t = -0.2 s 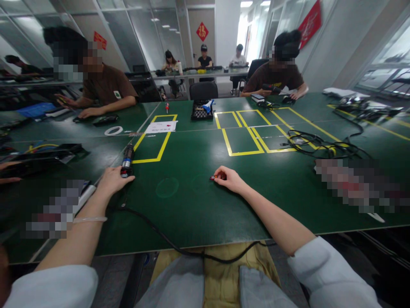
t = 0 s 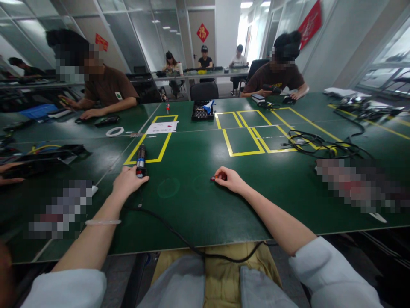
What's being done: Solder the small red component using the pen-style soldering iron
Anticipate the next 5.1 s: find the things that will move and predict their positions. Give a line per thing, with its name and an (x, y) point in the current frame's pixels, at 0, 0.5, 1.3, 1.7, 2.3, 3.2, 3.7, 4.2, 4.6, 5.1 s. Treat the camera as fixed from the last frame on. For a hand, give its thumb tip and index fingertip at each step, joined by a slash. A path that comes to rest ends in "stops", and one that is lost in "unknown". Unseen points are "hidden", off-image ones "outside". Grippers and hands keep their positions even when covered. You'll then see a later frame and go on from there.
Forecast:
black and blue corded pen-style soldering iron: (141, 162) (202, 158) (219, 158) (215, 157) (147, 158) (132, 160) stops
left hand: (149, 176)/(140, 171) (204, 179)/(199, 162) (221, 177)/(217, 162) (212, 176)/(208, 161) (149, 173)/(140, 164) (180, 161)/(181, 161) (214, 173)/(217, 171) (215, 178)/(213, 179) stops
right hand: (216, 181)/(216, 178) (218, 178)/(217, 177) (220, 174)/(219, 176) (222, 173)/(219, 173) (221, 175)/(219, 177) (219, 176)/(218, 178) (215, 181)/(214, 178) stops

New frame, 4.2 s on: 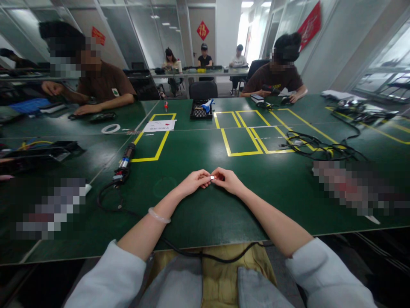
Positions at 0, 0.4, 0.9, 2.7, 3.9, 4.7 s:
black and blue corded pen-style soldering iron: (126, 160) (126, 160) (126, 160) (129, 160) (218, 161) (217, 158)
left hand: (213, 179)/(211, 179) (212, 179)/(210, 178) (212, 181)/(210, 177) (139, 174)/(128, 170) (217, 183)/(213, 166) (215, 176)/(211, 162)

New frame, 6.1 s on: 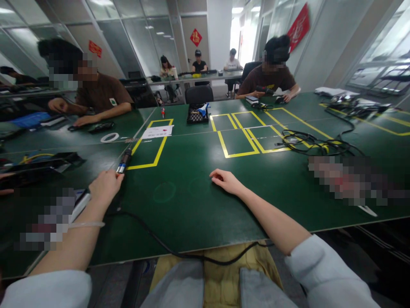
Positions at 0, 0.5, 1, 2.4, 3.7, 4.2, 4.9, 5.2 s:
black and blue corded pen-style soldering iron: (123, 163) (123, 165) (123, 165) (123, 165) (123, 165) (123, 166) (154, 164) (191, 164)
left hand: (125, 174)/(117, 177) (198, 177)/(202, 176) (203, 179)/(207, 176) (205, 184)/(204, 182) (187, 176)/(189, 171) (130, 180)/(120, 177) (161, 180)/(153, 174) (195, 182)/(190, 171)
right hand: (213, 180)/(210, 178) (211, 182)/(208, 177) (208, 185)/(206, 182) (206, 186)/(206, 180) (209, 183)/(208, 179) stops

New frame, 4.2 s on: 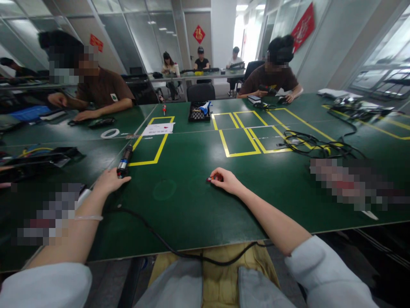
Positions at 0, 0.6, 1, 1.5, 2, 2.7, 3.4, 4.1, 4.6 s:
black and blue corded pen-style soldering iron: (124, 162) (157, 161) (195, 161) (215, 163) (216, 163) (181, 158) (126, 159) (121, 161) (121, 161)
left hand: (131, 176)/(122, 173) (163, 177)/(154, 171) (197, 180)/(192, 168) (212, 184)/(210, 168) (216, 181)/(209, 167) (178, 174)/(172, 163) (130, 172)/(118, 172) (200, 171)/(206, 166) (203, 174)/(207, 177)

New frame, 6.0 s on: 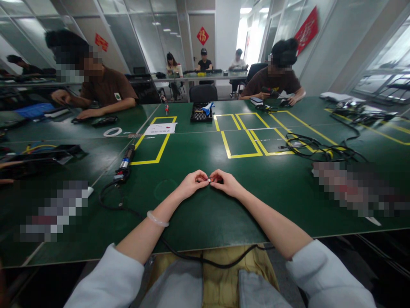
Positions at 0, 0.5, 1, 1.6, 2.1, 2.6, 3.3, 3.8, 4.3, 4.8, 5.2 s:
black and blue corded pen-style soldering iron: (126, 161) (126, 161) (127, 161) (160, 160) (208, 163) (213, 164) (199, 163) (139, 163) (129, 162) (125, 165) (125, 165)
left hand: (210, 183)/(208, 180) (206, 178)/(205, 172) (136, 175)/(123, 169) (164, 177)/(157, 168) (208, 183)/(204, 168) (213, 185)/(210, 170) (197, 181)/(192, 166) (142, 177)/(132, 170) (133, 172)/(125, 175) (204, 173)/(204, 164) (206, 174)/(209, 177)
right hand: (211, 185)/(210, 179) (214, 182)/(213, 179) (214, 183)/(213, 180) (215, 182)/(214, 179) (216, 180)/(216, 178) (215, 179)/(214, 180) (219, 176)/(217, 178) (219, 178)/(217, 180) (218, 178)/(217, 181) (210, 184)/(208, 177) (210, 184)/(209, 180)

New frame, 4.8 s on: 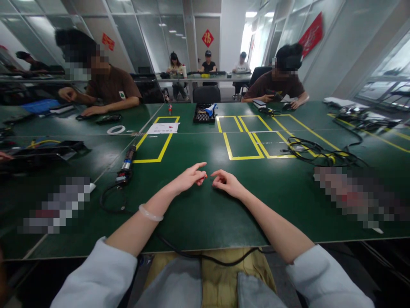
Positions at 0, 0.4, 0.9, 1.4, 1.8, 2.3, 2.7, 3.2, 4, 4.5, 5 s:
black and blue corded pen-style soldering iron: (128, 163) (128, 163) (128, 163) (128, 163) (128, 163) (128, 163) (128, 163) (133, 161) (208, 163) (221, 165) (221, 165)
left hand: (207, 173)/(208, 164) (210, 174)/(212, 177) (213, 181)/(211, 181) (213, 184)/(211, 180) (213, 185)/(211, 180) (213, 184)/(211, 178) (163, 167)/(157, 159) (142, 175)/(131, 172) (207, 183)/(205, 167) (218, 185)/(216, 168) (219, 182)/(215, 166)
right hand: (213, 184)/(211, 177) (213, 184)/(212, 180) (213, 185)/(212, 179) (214, 182)/(214, 181) (214, 184)/(213, 181) (216, 184)/(215, 180) (217, 183)/(216, 180) (217, 184)/(217, 180) (217, 182)/(218, 179) (218, 183)/(218, 183) (221, 176)/(219, 179)

